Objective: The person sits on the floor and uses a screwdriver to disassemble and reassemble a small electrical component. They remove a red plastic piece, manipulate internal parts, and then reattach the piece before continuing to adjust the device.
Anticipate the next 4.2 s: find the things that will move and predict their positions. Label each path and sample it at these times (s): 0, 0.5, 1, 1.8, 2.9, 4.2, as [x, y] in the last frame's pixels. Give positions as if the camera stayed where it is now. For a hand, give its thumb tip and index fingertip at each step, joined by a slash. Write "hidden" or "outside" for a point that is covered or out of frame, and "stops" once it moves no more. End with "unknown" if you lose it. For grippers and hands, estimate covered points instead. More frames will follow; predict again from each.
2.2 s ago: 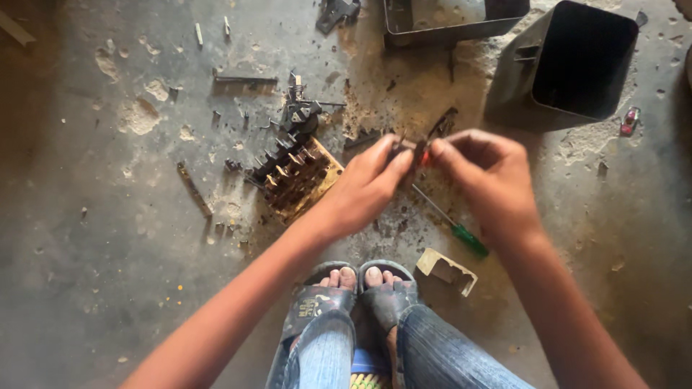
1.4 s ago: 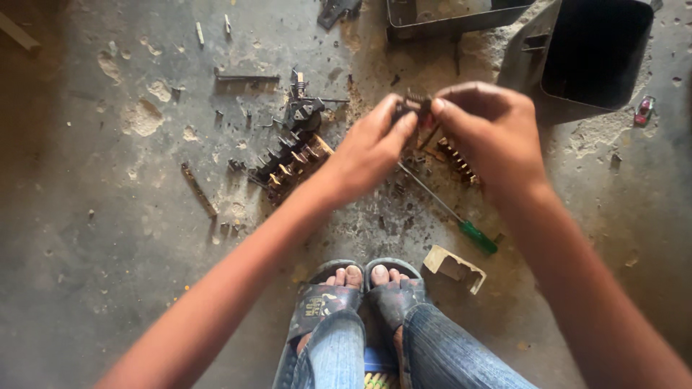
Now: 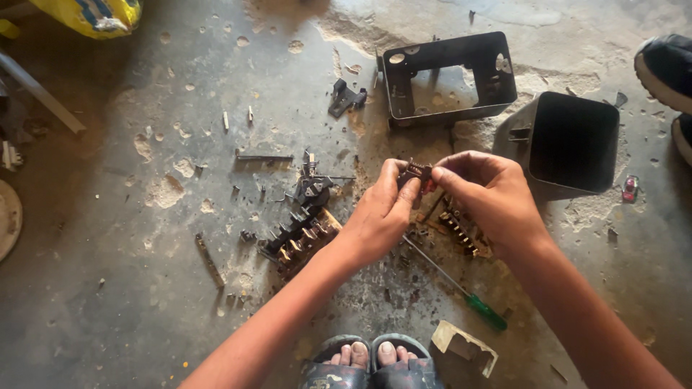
small metal part with red knob: [417, 176] [418, 179] [420, 186] [420, 190] [407, 202] [421, 224]
left hand: [414, 183]/[410, 176] [415, 185]/[411, 177] [416, 194]/[410, 182] [422, 201]/[417, 184] [414, 216]/[412, 200] [420, 245]/[425, 234]
right hand: [439, 174]/[434, 172] [442, 183]/[435, 177] [442, 189]/[435, 184] [445, 183]/[438, 184] [450, 210]/[447, 190] [446, 225]/[440, 217]

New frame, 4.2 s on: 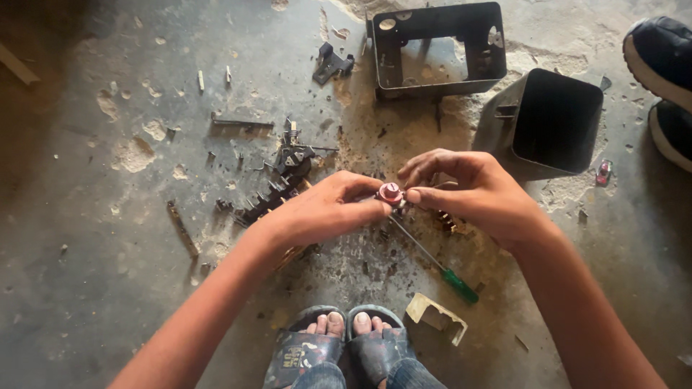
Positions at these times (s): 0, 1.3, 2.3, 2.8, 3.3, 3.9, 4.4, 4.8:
small metal part with red knob: [391, 194] [409, 197] [415, 255] [421, 279] [426, 298] [424, 284] [424, 292] [420, 277]
left hand: [389, 215]/[396, 206] [388, 195]/[379, 218] [398, 265]/[395, 249] [398, 290]/[388, 266] [400, 310]/[387, 283] [437, 315]/[435, 278] [426, 322]/[431, 294] [423, 304]/[423, 286]
right hand: [415, 196]/[410, 188] [434, 189]/[415, 195] [442, 266]/[439, 257] [445, 299]/[445, 263] [449, 312]/[448, 290] [456, 305]/[451, 283] [455, 322]/[453, 294] [440, 295]/[434, 286]

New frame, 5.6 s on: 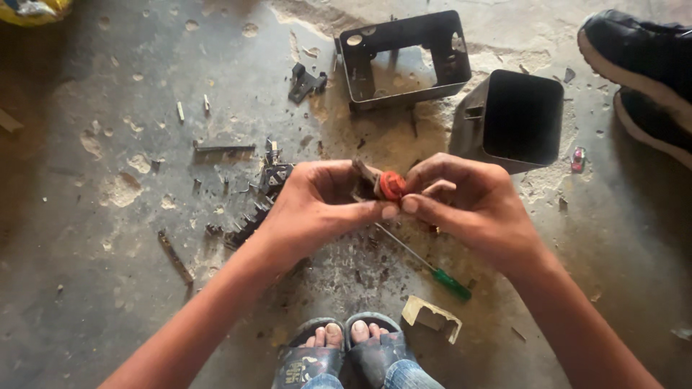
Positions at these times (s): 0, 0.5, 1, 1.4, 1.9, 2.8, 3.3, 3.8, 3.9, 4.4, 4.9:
small metal part with red knob: [387, 186] [396, 168] [393, 163] [392, 164] [395, 168] [403, 177] [402, 181] [406, 180] [403, 179] [406, 181] [408, 182]
left hand: [386, 213]/[394, 190] [395, 196]/[397, 177] [393, 190]/[395, 174] [390, 186]/[391, 175] [384, 150]/[399, 170] [396, 162]/[405, 175] [396, 168]/[404, 177] [397, 165]/[406, 175] [396, 165]/[405, 175] [397, 169]/[404, 180] [397, 170]/[400, 182]
right hand: [411, 207]/[408, 194] [416, 189]/[414, 176] [411, 182]/[406, 168] [414, 184]/[407, 172] [417, 187]/[409, 177] [423, 189]/[410, 184] [428, 194]/[414, 187] [426, 196]/[412, 182] [429, 198]/[416, 184] [423, 198]/[410, 187] [428, 189]/[414, 188]

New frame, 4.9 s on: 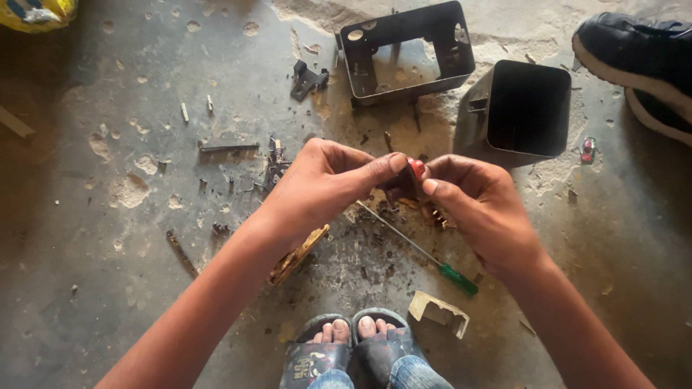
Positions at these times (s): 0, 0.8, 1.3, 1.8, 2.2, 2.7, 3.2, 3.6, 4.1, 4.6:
small metal part with red knob: [409, 176] [410, 186] [401, 195] [370, 204] [363, 189] [412, 195] [418, 211] [431, 231] [438, 240] [432, 240]
left hand: [397, 164]/[401, 177] [398, 176]/[398, 188] [402, 171]/[400, 203] [390, 181]/[380, 215] [379, 174]/[374, 188] [398, 195]/[405, 202] [404, 211]/[413, 217] [414, 232]/[432, 240] [423, 239]/[442, 248] [418, 246]/[429, 249]
right hand: [429, 183]/[416, 182] [419, 197]/[413, 212] [413, 209]/[403, 204] [494, 159]/[483, 165] [408, 233]/[407, 226] [432, 213]/[419, 209] [444, 223]/[429, 222] [456, 254]/[448, 243] [451, 256]/[451, 247] [484, 262]/[465, 249]

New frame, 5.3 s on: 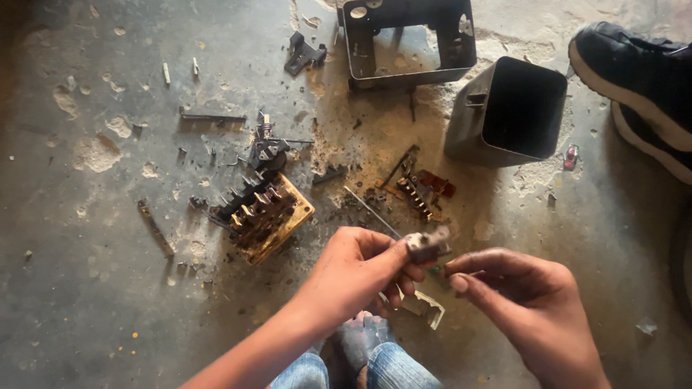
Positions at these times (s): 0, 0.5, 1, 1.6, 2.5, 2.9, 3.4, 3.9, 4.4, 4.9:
small metal part with red knob: [428, 245] [438, 264] [441, 269] [438, 261] [433, 301] [396, 329] [377, 240] [423, 220] stops
green-handled screwdriver: [394, 231] [394, 231] [394, 231] [394, 231] [394, 231] [394, 231] [394, 231] [394, 231] [412, 248] [435, 286]
beige plastic cover: [421, 307] [421, 307] [421, 307] [421, 307] [421, 307] [421, 307] [421, 307] [415, 306] [444, 174] [441, 173]
beige switch base with black terminals: [266, 216] [266, 216] [266, 216] [266, 216] [266, 216] [266, 216] [266, 216] [266, 216] [266, 216] [284, 214]
left hand: [413, 244]/[419, 273] [418, 259]/[411, 284] [423, 259]/[414, 267] [420, 255]/[412, 267] [445, 358]/[440, 264] [418, 353]/[395, 315] [389, 249]/[376, 230] [315, 311]/[314, 294] [247, 238]/[232, 225] [275, 244]/[280, 215]
right hand: [463, 288]/[455, 268] [458, 277]/[448, 246] [462, 278]/[448, 262] [465, 267]/[451, 256] [462, 313]/[447, 300] [518, 305]/[505, 292] [420, 245]/[420, 232] [426, 320]/[439, 293] [448, 277]/[454, 271] [478, 289]/[475, 273]

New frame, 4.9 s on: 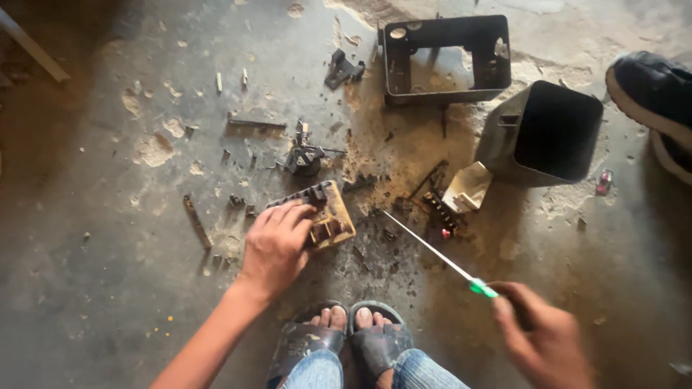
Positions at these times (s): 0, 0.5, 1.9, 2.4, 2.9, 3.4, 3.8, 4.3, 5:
green-handled screwdriver: [458, 270] [504, 285] [500, 312] [442, 305] [413, 303] [414, 319] [405, 310] [403, 317] [399, 310]
beige switch base with black terminals: [316, 217] [345, 246] [354, 221] [342, 238] [355, 252] [338, 249] [334, 262] [331, 265] [338, 261]
left hand: [304, 245]/[310, 219] [314, 273]/[330, 258] [332, 224]/[341, 215] [314, 271]/[326, 259] [347, 295]/[359, 284] [309, 281]/[321, 271] [294, 294]/[304, 286] [322, 285]/[310, 213] [320, 267]/[317, 214]
right hand: [496, 306]/[494, 290] [538, 339]/[536, 302] [571, 376]/[546, 347] [493, 375]/[482, 338] outside/[447, 321] outside/[451, 338] [471, 381]/[445, 332] [466, 385]/[438, 337] [463, 369]/[435, 316]

